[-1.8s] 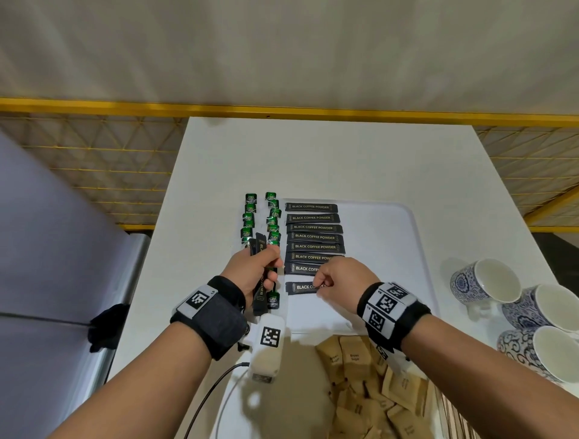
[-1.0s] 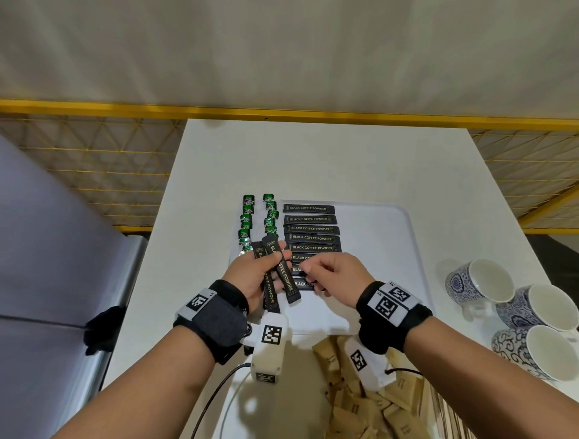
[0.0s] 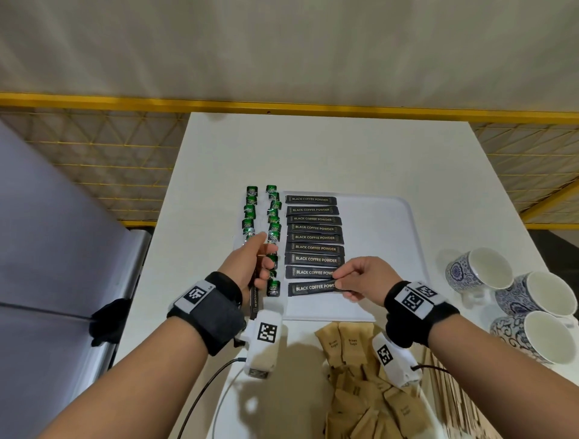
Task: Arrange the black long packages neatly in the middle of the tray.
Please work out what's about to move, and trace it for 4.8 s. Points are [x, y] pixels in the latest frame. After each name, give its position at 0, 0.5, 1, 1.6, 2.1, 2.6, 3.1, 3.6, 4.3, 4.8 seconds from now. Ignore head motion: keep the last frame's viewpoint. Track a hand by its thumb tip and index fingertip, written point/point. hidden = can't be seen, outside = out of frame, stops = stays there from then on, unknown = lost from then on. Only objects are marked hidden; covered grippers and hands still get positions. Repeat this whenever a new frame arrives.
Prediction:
black coffee stick packet: [313, 272] [307, 276] [312, 276] [319, 276] [325, 273] [326, 272] [319, 273] stops
black coffee stick packet: [253, 290] [270, 275] [294, 261] [327, 299] [322, 299] stops
left hand: [264, 234]/[277, 249] [257, 246]/[268, 250] [269, 239]/[287, 251] [285, 275]/[286, 270] [313, 291]/[314, 277] [311, 291]/[316, 268] [308, 290]/[315, 266] [313, 270]/[310, 248] [312, 268]/[308, 243] [306, 267]/[304, 247]
right hand: [336, 285]/[334, 281] [315, 271]/[316, 274] [310, 278]/[309, 272] [345, 293]/[338, 294] [358, 285]/[353, 285] [354, 272]/[345, 265] [352, 263]/[342, 249] [356, 251]/[348, 231] [352, 234]/[346, 213] [345, 220]/[343, 199]

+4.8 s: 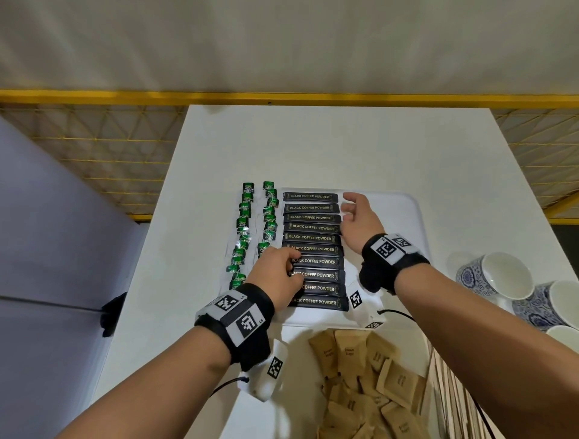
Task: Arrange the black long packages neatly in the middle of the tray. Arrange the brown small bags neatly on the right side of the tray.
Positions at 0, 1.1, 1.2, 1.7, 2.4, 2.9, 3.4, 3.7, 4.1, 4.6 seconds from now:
bunch of brown sugar packets: [364, 385] [355, 381] [356, 380] [355, 382] [353, 395] [335, 416] [333, 399] [334, 373] [336, 363] [346, 323]
left hand: [301, 270]/[300, 249] [348, 353]/[313, 339] [357, 354]/[316, 335] [358, 359]/[334, 334] [338, 359]/[330, 348] outside outside/[327, 423] [328, 425]/[327, 384] [341, 406]/[336, 384] [339, 350]/[348, 327]
right hand: [346, 219]/[344, 196] [394, 390]/[394, 351] [390, 389]/[390, 353] [376, 372]/[373, 343] [382, 381]/[396, 389] outside/[341, 388] [347, 428]/[344, 384] [349, 416]/[342, 368] [350, 408]/[349, 385] [361, 343]/[358, 328]

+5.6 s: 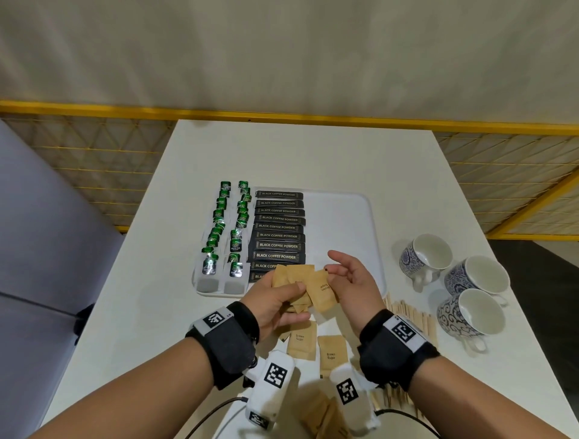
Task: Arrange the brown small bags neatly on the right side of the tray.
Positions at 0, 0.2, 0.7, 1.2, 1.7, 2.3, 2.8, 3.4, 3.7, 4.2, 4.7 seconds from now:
bunch of brown sugar packets: [295, 285] [296, 285] [288, 274] [285, 272] [280, 268] [277, 249] [274, 223] [277, 216] [278, 212] [279, 218] [273, 221]
brown sugar packet: [320, 291] [311, 291] [312, 279] [324, 267] [316, 266] [306, 248] [318, 204] [313, 202] [311, 195] stops
brown sugar packet: hidden hidden hidden hidden hidden hidden hidden hidden [293, 207] [301, 216] [295, 213]
left hand: [307, 287]/[302, 274] [312, 292]/[306, 274] [301, 277]/[297, 266] [296, 271]/[293, 263] [293, 269]/[287, 257] [292, 255]/[285, 242] [282, 224]/[284, 218] [285, 217]/[284, 210] [289, 213]/[289, 206] [292, 223]/[287, 213] [288, 221]/[285, 217]
right hand: [329, 275]/[326, 253] [322, 272]/[323, 250] [316, 293]/[321, 261] [321, 274]/[318, 268] [320, 263]/[316, 253] [312, 252]/[308, 242] [325, 203]/[325, 199] [323, 197]/[328, 192] [297, 211]/[299, 208] [300, 218]/[300, 212] [304, 224]/[296, 206]

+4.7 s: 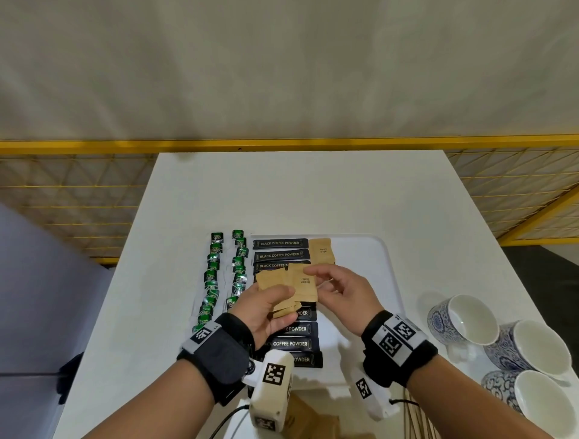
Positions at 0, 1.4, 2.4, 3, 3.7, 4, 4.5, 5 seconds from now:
bunch of brown sugar packets: [276, 287] [279, 282] [285, 283] [291, 304] [284, 297] [281, 303] [292, 309] [287, 304]
brown sugar packet: [303, 282] [334, 246] [342, 249] stops
brown sugar packet: hidden hidden hidden [311, 278] [307, 308] [306, 298] [322, 269] [323, 278]
left hand: [295, 289]/[290, 279] [292, 284]/[291, 274] [291, 286]/[295, 278] [301, 285]/[305, 287] [297, 284]/[297, 283] [290, 278]/[292, 281] [299, 286]/[301, 291] [287, 281]/[292, 287]
right hand: [314, 292]/[305, 274] [331, 257]/[322, 248] [347, 252]/[345, 230] [318, 269]/[313, 270] [309, 297]/[301, 278] [321, 300]/[305, 282] [327, 263]/[332, 266] [330, 269]/[334, 269]

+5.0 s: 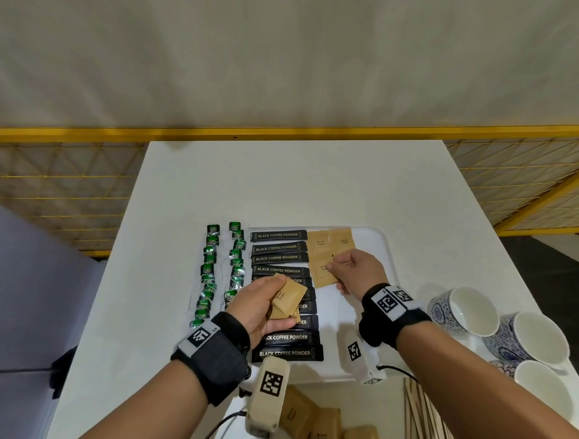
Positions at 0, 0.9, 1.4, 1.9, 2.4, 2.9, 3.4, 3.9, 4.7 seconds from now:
bunch of brown sugar packets: [287, 298] [289, 292] [287, 292] [276, 290] [276, 289] [274, 288] [275, 288] [293, 295] [300, 303]
brown sugar packet: hidden hidden hidden hidden hidden hidden hidden [304, 270] [315, 277]
left hand: [287, 275]/[292, 281] [286, 285]/[289, 278] [283, 283]/[287, 279] [273, 282]/[276, 277] [272, 280]/[276, 276] [269, 281]/[274, 276] [271, 279]/[275, 274] [295, 272]/[294, 276] [305, 274]/[307, 278]
right hand: [329, 262]/[334, 262] [328, 269]/[333, 261] [326, 266]/[330, 262] [313, 252]/[302, 243] [314, 253]/[296, 235] [309, 246]/[295, 221] [311, 245]/[295, 231] [313, 279]/[311, 275] [324, 283]/[316, 273]

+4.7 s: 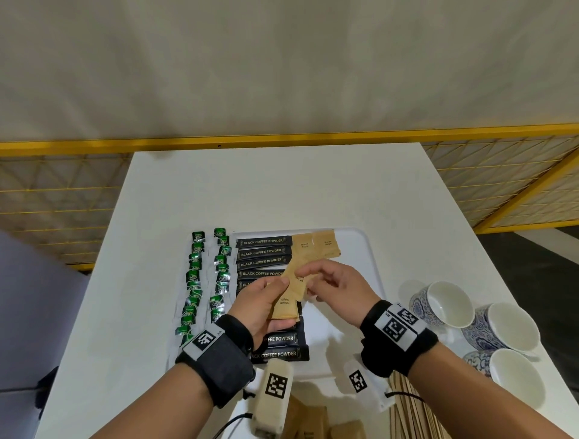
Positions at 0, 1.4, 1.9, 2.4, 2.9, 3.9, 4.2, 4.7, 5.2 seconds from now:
bunch of brown sugar packets: [285, 304] [279, 295] [279, 294] [274, 292] [279, 299] hidden hidden hidden hidden
brown sugar packet: [297, 278] [331, 267] stops
brown sugar packet: hidden hidden [295, 283] [298, 291] [301, 292] [313, 296] stops
brown sugar packet: hidden hidden hidden hidden hidden [275, 291] [284, 291] [306, 310] [312, 318]
left hand: [288, 276]/[291, 280] [278, 300]/[286, 280] [290, 288]/[285, 276] [289, 292]/[284, 280] [288, 294]/[283, 282] [270, 298]/[274, 278] [276, 293]/[278, 277] [301, 304]/[298, 287] [303, 304]/[297, 290]
right hand: [307, 284]/[299, 274] [351, 255]/[341, 248] [316, 260]/[309, 261] [299, 296]/[297, 280] [319, 297]/[313, 266] [320, 291]/[323, 286] [325, 284]/[327, 282] [307, 292]/[301, 275] [310, 309]/[305, 305]

